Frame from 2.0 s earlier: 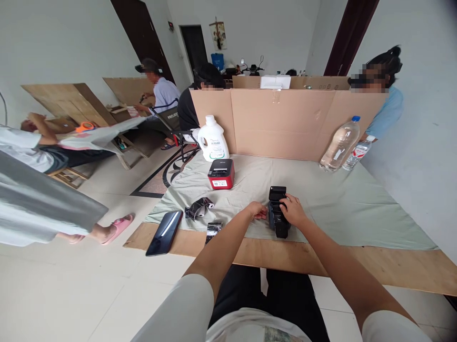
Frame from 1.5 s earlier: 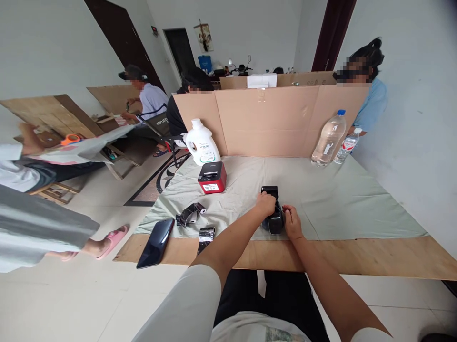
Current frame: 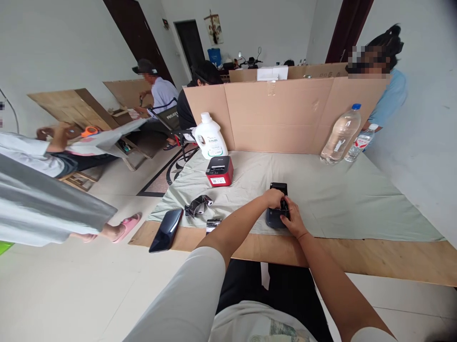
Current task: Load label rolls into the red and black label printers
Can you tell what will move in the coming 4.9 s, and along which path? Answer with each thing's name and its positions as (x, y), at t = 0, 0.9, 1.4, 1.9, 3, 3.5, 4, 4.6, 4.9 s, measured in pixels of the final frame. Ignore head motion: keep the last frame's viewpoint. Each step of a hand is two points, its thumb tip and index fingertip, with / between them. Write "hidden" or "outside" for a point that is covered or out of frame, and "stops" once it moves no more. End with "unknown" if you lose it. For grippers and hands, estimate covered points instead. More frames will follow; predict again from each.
label roll with long black strip: (281, 205) (217, 212) (201, 221) stops
label roll with streaked black strip: (214, 225) (214, 225) (206, 240) (248, 234) (278, 213) (278, 215) stops
left hand: (278, 209)/(281, 204) (216, 208)/(223, 204) (211, 220)/(220, 216) (243, 222)/(250, 217) (278, 204)/(283, 201) (279, 206)/(280, 201) (279, 204)/(279, 202) (270, 195)/(276, 188) (270, 214)/(278, 202)
right hand: (280, 214)/(284, 198) (273, 219)/(284, 197) (274, 219)/(284, 197) (272, 219)/(284, 197) (275, 219)/(285, 197) (275, 218)/(286, 197) (275, 221)/(278, 204) (278, 221)/(277, 213) (270, 226)/(280, 203)

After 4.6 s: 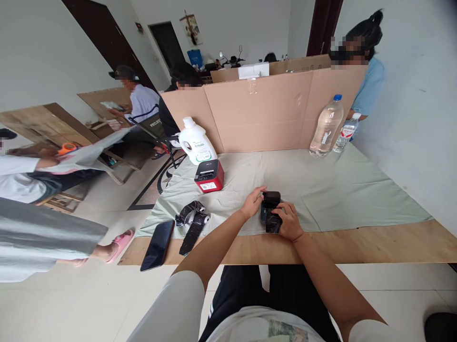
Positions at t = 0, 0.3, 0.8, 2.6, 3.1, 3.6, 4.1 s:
black label printer: (271, 211) (271, 211) (271, 211) (321, 168) stops
red label printer: (209, 176) (209, 176) (209, 176) (210, 177) (235, 170) (270, 188) (270, 189)
left hand: (263, 196)/(267, 187) (264, 215)/(271, 202) (264, 224)/(271, 205) (193, 176)/(195, 176) (222, 172)/(226, 170) (257, 189)/(259, 185) (257, 190)/(259, 176)
right hand: (273, 221)/(271, 212) (265, 227)/(273, 202) (267, 225)/(272, 204) (227, 183)/(232, 173) (238, 186)/(242, 172) (273, 204)/(279, 190) (274, 188)/(282, 181)

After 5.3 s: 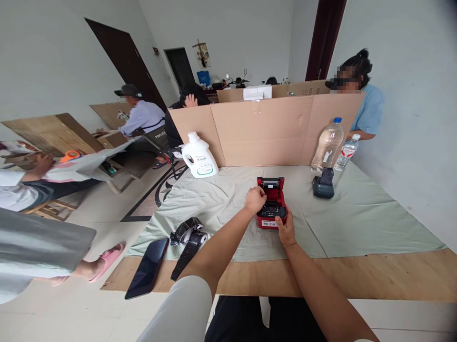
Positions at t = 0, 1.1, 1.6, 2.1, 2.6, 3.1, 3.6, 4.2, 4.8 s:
label roll with short dark strip: (267, 198) (220, 214) (206, 222) stops
label roll with wide black strip: (185, 229) (185, 229) (182, 235) (180, 241) (178, 246) (240, 238) (267, 215) stops
left hand: (265, 196)/(265, 193) (220, 213)/(226, 207) (204, 226)/(208, 215) unknown
right hand: (277, 216)/(284, 205) (278, 216)/(285, 205) (278, 216)/(285, 205) (278, 216)/(284, 205) (278, 216)/(284, 205) (275, 217)/(285, 205) (274, 221)/(272, 214) stops

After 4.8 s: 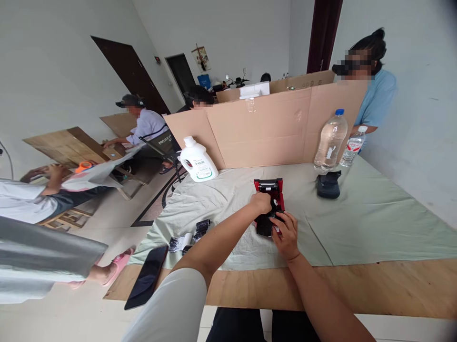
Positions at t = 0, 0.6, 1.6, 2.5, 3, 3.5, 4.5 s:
red label printer: (270, 203) (269, 204) (268, 207) (266, 212) (267, 212) (268, 211) (208, 190)
left hand: (268, 208)/(269, 202) (270, 209)/(269, 205) (260, 196)/(268, 196) (262, 231)/(261, 208) (261, 227)/(262, 207) (257, 216)/(256, 205) (197, 194)/(196, 195)
right hand: (275, 226)/(270, 219) (276, 226)/(271, 219) (276, 227)/(270, 219) (275, 227)/(273, 217) (270, 224)/(276, 209) (274, 227)/(283, 211) (224, 205)/(228, 192)

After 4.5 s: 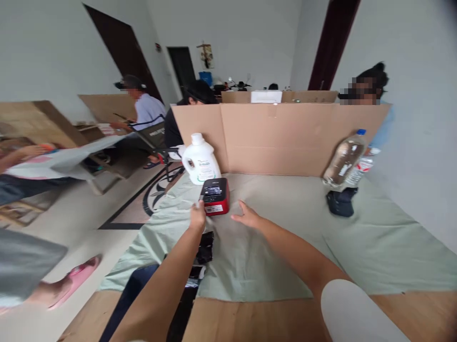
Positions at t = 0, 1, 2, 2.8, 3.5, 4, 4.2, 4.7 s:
black label printer: (341, 202) (344, 205) (289, 253) (288, 254) (283, 250) stops
left hand: (202, 200)/(200, 200) (309, 306)/(315, 287) (280, 277)/(281, 253) (276, 276)/(279, 253) (268, 248)/(270, 246) (270, 246)/(270, 247) (270, 246)/(270, 247) (270, 246)/(271, 241)
right hand: (233, 216)/(238, 201) (332, 210)/(357, 208) (294, 269)/(297, 249) (304, 241)/(292, 247) (287, 259)/(286, 245) (286, 250)/(289, 237) stops

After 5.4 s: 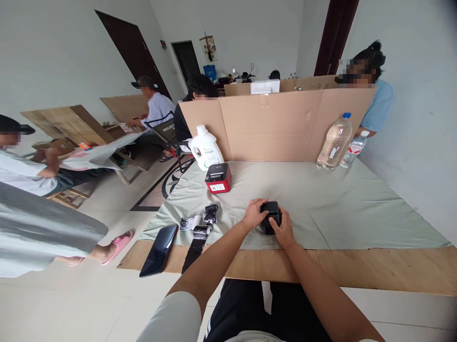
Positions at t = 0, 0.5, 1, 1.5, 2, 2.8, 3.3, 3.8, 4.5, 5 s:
label roll with long black strip: (197, 244) (197, 244) (197, 244) (197, 244) (197, 244) (198, 252) (254, 242) (273, 214) stops
label roll with streaked black strip: hidden (270, 218) (269, 218) (269, 217) (210, 230) (213, 223) stops
left hand: (265, 211)/(269, 201) (261, 194)/(261, 190) (272, 212)/(270, 209) (272, 208)/(271, 201) (218, 220)/(221, 217) (195, 245)/(201, 235) (248, 239)/(250, 231) (268, 210)/(271, 203) (269, 209)/(272, 202) (268, 206)/(270, 202)
right hand: (271, 217)/(278, 206) (272, 219)/(278, 207) (273, 218)/(278, 208) (273, 217)/(278, 208) (273, 217)/(278, 208) (272, 217)/(277, 208) (269, 220)/(278, 207) (275, 221)/(273, 214) stops

